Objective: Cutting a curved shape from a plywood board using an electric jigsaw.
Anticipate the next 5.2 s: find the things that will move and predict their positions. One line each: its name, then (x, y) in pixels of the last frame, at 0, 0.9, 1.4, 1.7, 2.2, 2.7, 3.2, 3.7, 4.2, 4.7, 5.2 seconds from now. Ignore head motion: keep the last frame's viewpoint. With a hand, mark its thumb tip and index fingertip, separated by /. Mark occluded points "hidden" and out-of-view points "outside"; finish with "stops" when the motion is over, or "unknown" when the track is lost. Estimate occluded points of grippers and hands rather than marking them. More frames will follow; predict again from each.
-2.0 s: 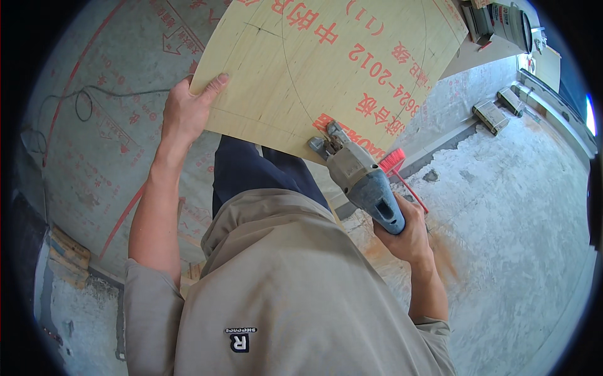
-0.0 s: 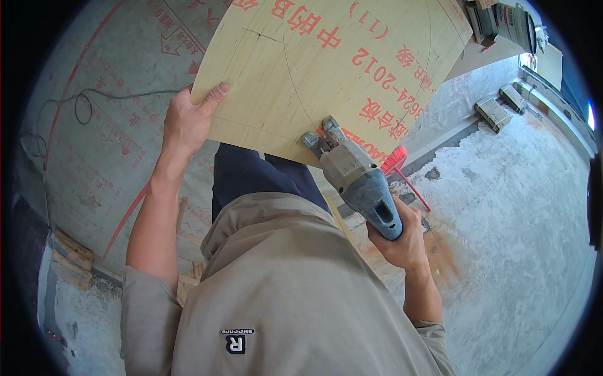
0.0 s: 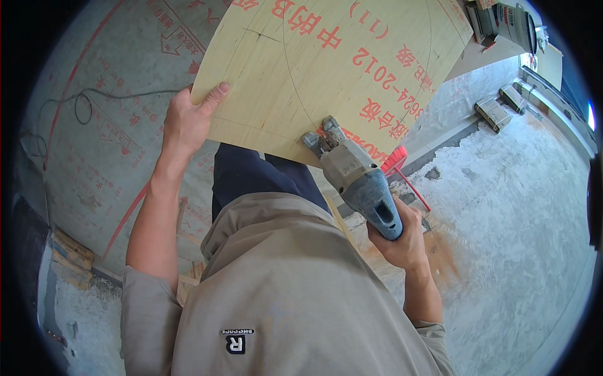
blue and gray electric jigsaw: (358, 180) (356, 179) (356, 178) (355, 177) (355, 175) (353, 174) (351, 172) (349, 171) (349, 170) (354, 176) (354, 180)
right hand: (373, 228)/(376, 215) (371, 228)/(376, 214) (369, 227)/(375, 213) (368, 226)/(373, 212) (367, 225)/(371, 209) (366, 223)/(372, 210) (365, 223)/(370, 209) (362, 219)/(368, 209) (361, 217)/(364, 203) (366, 220)/(372, 205) (371, 227)/(378, 214)

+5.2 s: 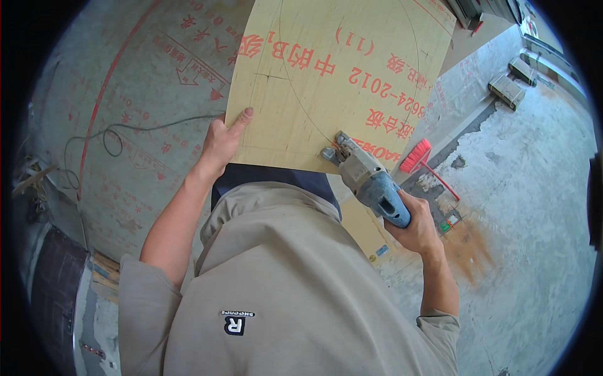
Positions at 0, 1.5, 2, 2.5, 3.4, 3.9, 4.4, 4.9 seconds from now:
right hand: (388, 220)/(392, 208) (389, 213)/(389, 200) (389, 214)/(389, 203) (387, 214)/(387, 202) stops

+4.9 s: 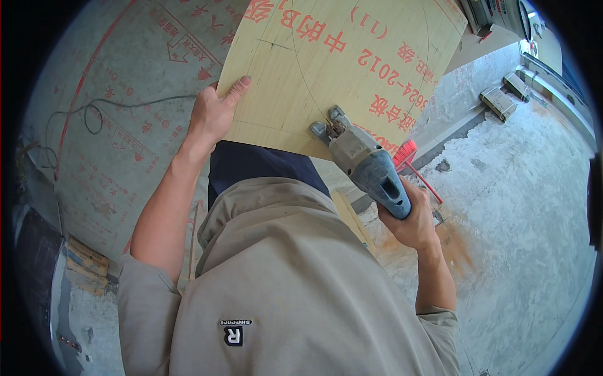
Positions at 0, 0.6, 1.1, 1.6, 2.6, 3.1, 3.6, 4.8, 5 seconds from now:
right hand: (382, 206)/(383, 192) (380, 207)/(382, 192) (379, 206)/(382, 191) (378, 204)/(380, 193) (377, 205)/(380, 195) (375, 204)/(378, 194) (374, 205)/(377, 194) (370, 207)/(376, 195) (367, 211)/(374, 195)

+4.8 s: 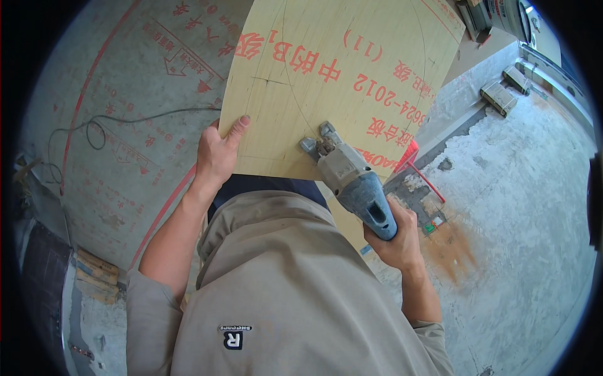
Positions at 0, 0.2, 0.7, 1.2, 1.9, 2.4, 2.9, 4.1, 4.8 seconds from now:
blue and gray electric jigsaw: (352, 182) (352, 182) (349, 182) (348, 182) (347, 179) (347, 178) (345, 176) (343, 172) (344, 179)
left hand: (248, 115)/(242, 118) (249, 115)/(241, 120) (248, 116)/(242, 119) (249, 117)/(243, 120) (249, 117)/(242, 120) (249, 119)/(242, 121) (249, 119)/(244, 122) (250, 123)/(251, 125) (256, 134)/(255, 130)
right hand: (368, 227)/(373, 216) (366, 230)/(372, 216) (364, 225)/(370, 216) (364, 225)/(367, 215) (361, 223)/(365, 214) (361, 223)/(364, 214) (359, 221)/(364, 212) (357, 219)/(362, 210) (359, 225)/(363, 215)

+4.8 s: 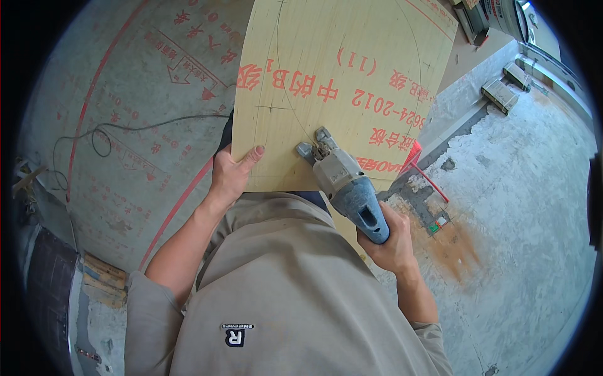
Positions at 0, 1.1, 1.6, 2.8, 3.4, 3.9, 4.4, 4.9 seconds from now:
blue and gray electric jigsaw: (347, 186) (342, 183) (341, 182) (339, 178) (337, 176) (335, 173) (334, 173) (338, 178)
right hand: (362, 229)/(366, 220) (356, 228)/(361, 220) (355, 227)/(360, 219) (353, 224)/(356, 213) (351, 224)/(354, 212) (348, 223)/(352, 209) (347, 221)/(350, 206) (349, 225)/(354, 212)

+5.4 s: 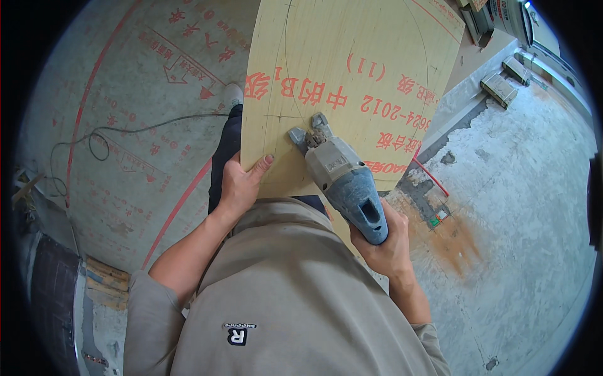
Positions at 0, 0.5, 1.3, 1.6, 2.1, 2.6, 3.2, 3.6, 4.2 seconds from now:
blue and gray electric jigsaw: (342, 179) (341, 178) (337, 175) (336, 174) (332, 173) (329, 170) (326, 167) (323, 165) (322, 160)
right hand: (355, 227)/(358, 211) (353, 227)/(357, 211) (350, 225)/(356, 216) (345, 230)/(354, 213) (341, 229)/(352, 211) (337, 229)/(348, 210) (333, 227)/(344, 205) (333, 221)/(343, 208) (329, 218)/(341, 204)

